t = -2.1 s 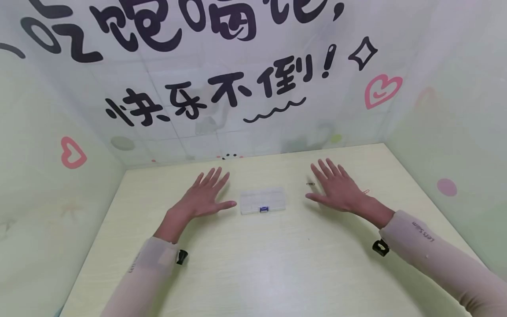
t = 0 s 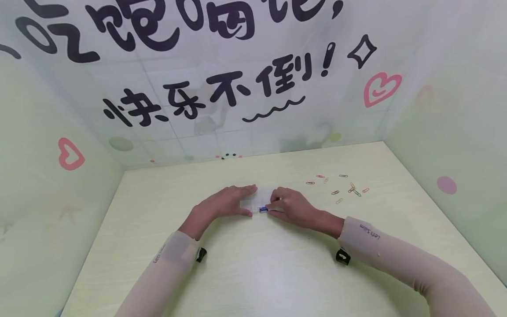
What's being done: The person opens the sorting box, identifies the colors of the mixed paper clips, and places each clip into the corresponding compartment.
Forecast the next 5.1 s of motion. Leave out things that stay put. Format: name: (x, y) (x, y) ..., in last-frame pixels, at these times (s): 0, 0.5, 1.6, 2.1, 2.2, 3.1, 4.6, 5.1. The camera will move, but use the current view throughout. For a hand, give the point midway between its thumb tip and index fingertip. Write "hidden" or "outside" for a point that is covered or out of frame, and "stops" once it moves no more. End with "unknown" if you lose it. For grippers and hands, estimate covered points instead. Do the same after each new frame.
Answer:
left hand: (247, 201) (247, 202) (247, 202) (247, 201) (247, 201) (247, 201) (240, 179) (235, 171)
right hand: (261, 211) (259, 210) (261, 217) (267, 203) (269, 200) (272, 197) stops

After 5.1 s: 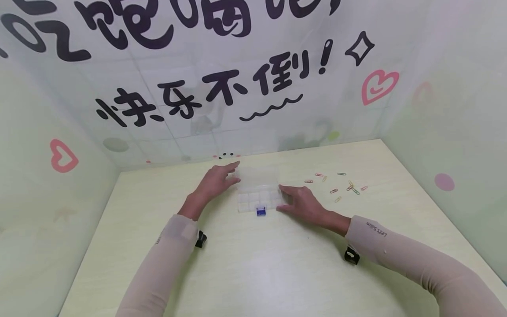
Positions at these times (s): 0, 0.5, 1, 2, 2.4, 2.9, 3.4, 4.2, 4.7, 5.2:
red paper clip: (309, 181) (309, 181) (309, 181) (309, 181) (309, 181) (309, 181) (308, 181) (307, 182) (303, 181) (288, 183)
left hand: (233, 171) (233, 175) (236, 192) unknown
right hand: (271, 197) (271, 197) (271, 197) (276, 193) (291, 184) (300, 180) (301, 183) (301, 183) (297, 182) (283, 184)

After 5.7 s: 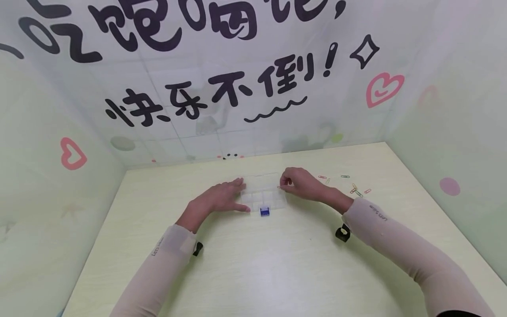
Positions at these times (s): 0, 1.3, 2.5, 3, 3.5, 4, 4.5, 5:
red paper clip: hidden hidden (334, 193) (334, 193) (327, 190) (312, 185) (294, 185) (280, 188)
right hand: (275, 187) (302, 181) (328, 195) (330, 195) (323, 191) (308, 186) (291, 186) (277, 188)

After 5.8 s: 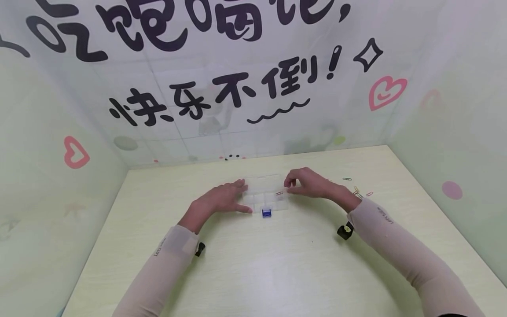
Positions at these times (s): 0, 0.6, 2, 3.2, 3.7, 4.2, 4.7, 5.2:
red paper clip: hidden hidden (354, 192) (352, 192) (346, 192) (331, 188) (308, 187) (287, 188)
right hand: (280, 190) (301, 189) (344, 193) (345, 194) (340, 193) (326, 189) (303, 186) (283, 188)

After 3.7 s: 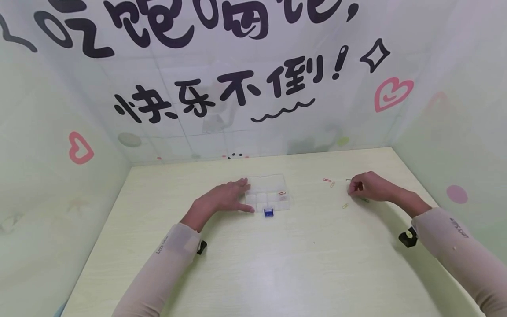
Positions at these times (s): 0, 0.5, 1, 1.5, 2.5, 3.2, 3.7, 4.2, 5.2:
red paper clip: (349, 193) (334, 188) (311, 187) (291, 188) (279, 196) stops
right hand: (344, 194) (329, 189) (306, 186) (286, 188) (274, 195) (297, 190) (317, 194) (332, 201) (339, 211)

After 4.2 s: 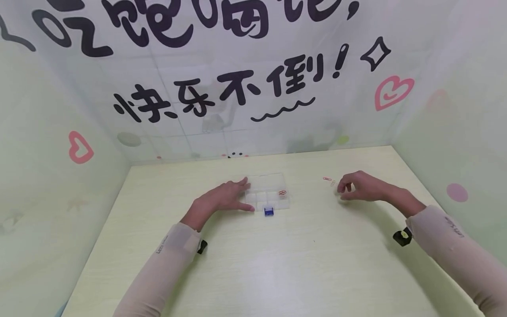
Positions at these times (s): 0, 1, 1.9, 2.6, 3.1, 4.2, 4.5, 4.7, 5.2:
yellow paper clip: (346, 203) (345, 206) (342, 203) (327, 198) (312, 196) (286, 198) hidden hidden hidden
right hand: (333, 197) (340, 206) (336, 203) (321, 197) (307, 196) (280, 199) (282, 197) (287, 196) (301, 190)

